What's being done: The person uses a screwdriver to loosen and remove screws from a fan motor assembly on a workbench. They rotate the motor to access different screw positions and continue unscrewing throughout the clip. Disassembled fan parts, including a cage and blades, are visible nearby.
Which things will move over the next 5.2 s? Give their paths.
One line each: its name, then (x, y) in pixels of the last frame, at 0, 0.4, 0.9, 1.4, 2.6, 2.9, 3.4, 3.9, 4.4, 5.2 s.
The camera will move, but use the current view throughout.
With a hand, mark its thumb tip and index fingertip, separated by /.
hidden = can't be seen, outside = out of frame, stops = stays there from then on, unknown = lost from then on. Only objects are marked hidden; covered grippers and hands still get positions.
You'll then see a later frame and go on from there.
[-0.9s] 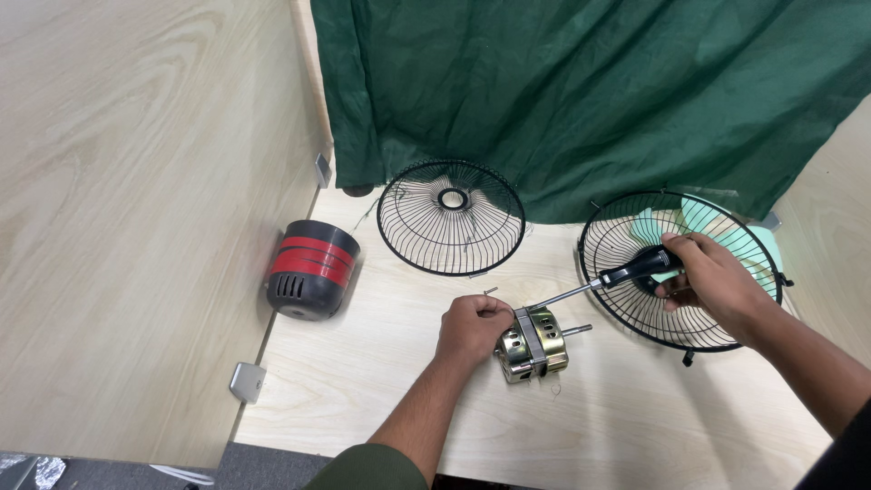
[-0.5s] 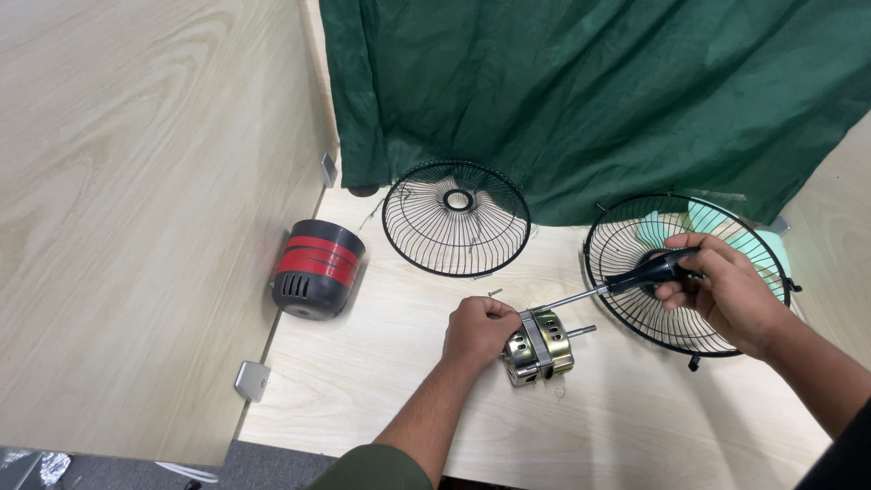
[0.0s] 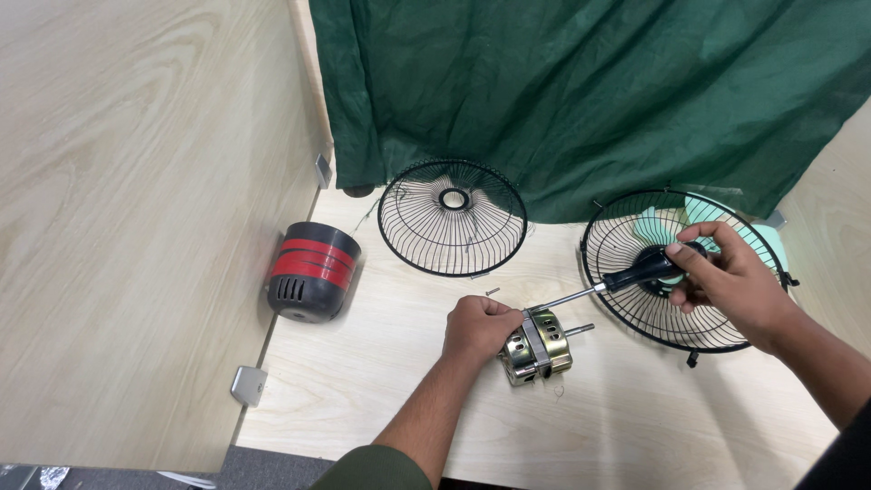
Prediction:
black-handled screwdriver: (619, 280) (617, 285) (617, 276) (616, 280) (622, 287) (624, 286) (624, 289) (629, 313) (620, 315) (620, 299)
right hand: (680, 250)/(683, 245) (684, 262)/(667, 252) (684, 252)/(671, 243) (675, 266)/(666, 248) (680, 262)/(677, 266) (691, 245)/(686, 282) (695, 273)/(679, 257) (697, 319)/(688, 298) (686, 324)/(681, 302) (678, 271)/(678, 300)

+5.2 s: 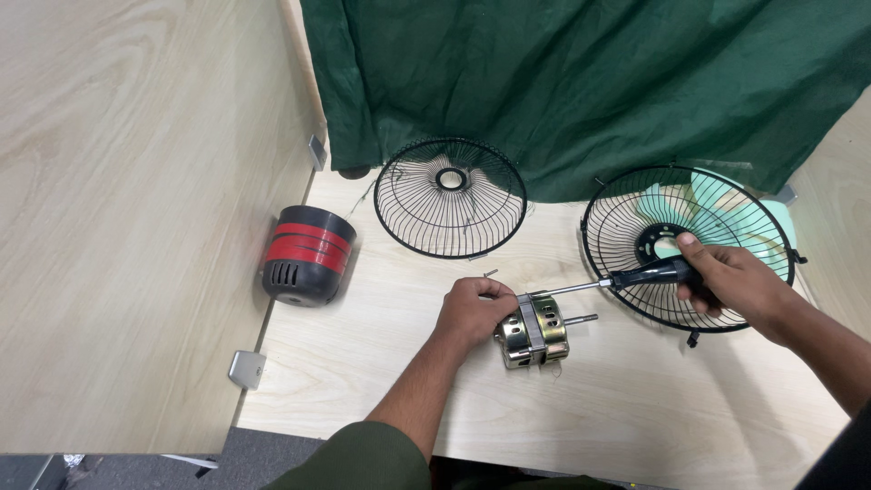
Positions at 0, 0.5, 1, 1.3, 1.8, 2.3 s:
black-handled screwdriver: (623, 279) (623, 280) (626, 293) (654, 279) (762, 310) (810, 313)
left hand: (514, 306)/(512, 304) (513, 305)/(511, 305) (512, 307)/(510, 306) (512, 306)/(511, 306) (574, 391)/(541, 287) (553, 367)/(523, 293)
right hand: (684, 249)/(683, 279) (687, 251)/(668, 258) (677, 257)/(701, 316) (724, 274)/(719, 309) (731, 352)/(715, 346) (735, 322)/(743, 335)

